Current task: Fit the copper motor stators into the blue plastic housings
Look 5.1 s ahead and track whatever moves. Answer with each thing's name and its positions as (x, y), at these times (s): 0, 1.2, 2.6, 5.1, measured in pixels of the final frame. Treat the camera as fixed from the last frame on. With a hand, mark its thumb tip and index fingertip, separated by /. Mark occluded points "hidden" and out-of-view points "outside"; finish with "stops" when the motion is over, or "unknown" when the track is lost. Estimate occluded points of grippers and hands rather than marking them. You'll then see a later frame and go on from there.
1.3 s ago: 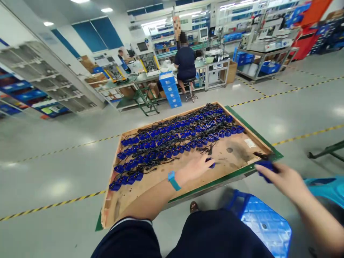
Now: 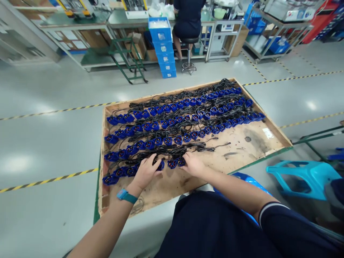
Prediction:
blue housings with stators and black cables: (159, 166) (152, 167) (150, 163) hidden
left hand: (161, 169)/(160, 160) (163, 174)/(155, 155) (154, 166)/(146, 160) unknown
right hand: (182, 167)/(183, 160) (185, 160)/(186, 152) (157, 171)/(160, 165) outside

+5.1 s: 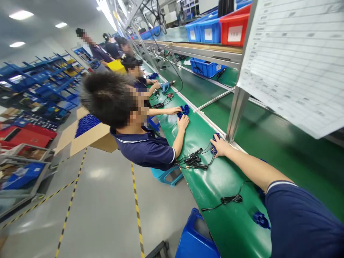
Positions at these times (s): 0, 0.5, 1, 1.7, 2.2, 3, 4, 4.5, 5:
blue housing with stator and black cable: hidden (222, 174) (221, 174) (222, 173) (217, 182) (216, 186) (201, 197) outside hidden
blue housings with stators and black cables: (214, 147) (230, 167) (227, 168) (227, 168) (224, 177) (224, 176) (223, 177) outside outside
right hand: (216, 157)/(210, 140) (230, 189)/(227, 163) (228, 170)/(222, 164) (230, 171)/(223, 163) (228, 183)/(220, 173) (224, 181)/(223, 170) (216, 176)/(220, 175) unknown

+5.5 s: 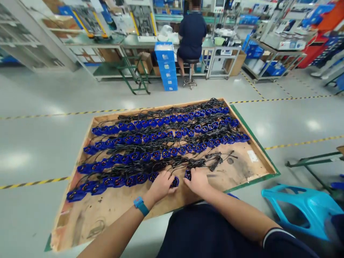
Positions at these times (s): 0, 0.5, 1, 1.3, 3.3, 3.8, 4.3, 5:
blue housing with stator and black cable: (174, 182) (171, 175) (173, 174) (172, 176) hidden hidden hidden hidden
blue housings with stators and black cables: (188, 174) (185, 182) (185, 184) (189, 181) hidden hidden hidden hidden
left hand: (176, 186)/(173, 179) (172, 179)/(171, 167) (185, 191)/(189, 173) (192, 185)/(189, 170) unknown
right hand: (185, 178)/(192, 174) (191, 183)/(194, 169) (216, 167)/(218, 167) (215, 161)/(215, 158) unknown

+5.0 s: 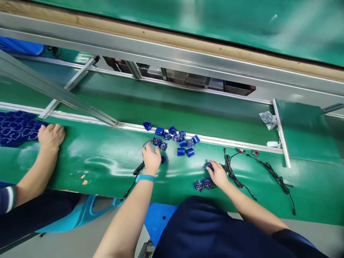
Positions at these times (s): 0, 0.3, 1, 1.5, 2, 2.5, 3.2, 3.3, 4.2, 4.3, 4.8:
blue housing with stator and black cable: (156, 142) (154, 141) (162, 173) (173, 167) (176, 175) (178, 177) (187, 215) (182, 233) hidden hidden outside
blue housing with stator and black cable: (209, 166) (210, 163) (189, 176) (185, 169) (185, 175) (188, 178) (196, 211) (193, 226) hidden hidden outside
pair of blue housings with stators and cables: (203, 184) (203, 184) (202, 185) (201, 185) (206, 182) (206, 181) (212, 191) (216, 193) outside hidden outside
left hand: (156, 146)/(150, 142) (159, 138)/(154, 140) (162, 176)/(161, 169) (179, 174)/(185, 163) (179, 181)/(191, 173) (186, 183)/(194, 178) (198, 228)/(194, 204) (198, 250)/(190, 217) unknown
right hand: (208, 167)/(209, 160) (206, 165)/(210, 159) (188, 179)/(185, 170) (200, 194)/(201, 180) (212, 201)/(210, 196) (208, 189)/(209, 176) (206, 194)/(204, 184) (212, 194)/(206, 188) outside unknown

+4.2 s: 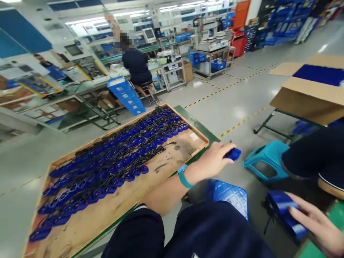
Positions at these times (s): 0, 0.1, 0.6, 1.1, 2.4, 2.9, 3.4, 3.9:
blue housing with stator and black cable: (230, 153) (204, 141) (151, 167) (148, 162) hidden hidden hidden (152, 159)
blue housing with stator and black cable: (235, 154) (209, 140) (159, 165) (153, 160) hidden hidden hidden hidden
pair of blue housings with stators and cables: (286, 213) (252, 177) (168, 162) (159, 158) (165, 155) stops
left hand: (234, 162)/(238, 149) (208, 146)/(210, 135) (156, 169)/(159, 162) (148, 166)/(152, 158) (166, 159)/(166, 152) (166, 160)/(165, 152) (160, 166)/(160, 156) (155, 167)/(149, 157)
right hand: (288, 208)/(273, 193) (249, 176)/(244, 168) (166, 167)/(168, 161) (157, 161)/(155, 151) (172, 134)/(172, 135) (179, 141)/(178, 138) (179, 140)/(178, 137) (170, 153)/(170, 144)

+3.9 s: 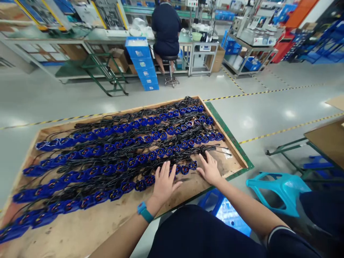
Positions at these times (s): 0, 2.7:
right hand: (198, 167)/(201, 154) outside

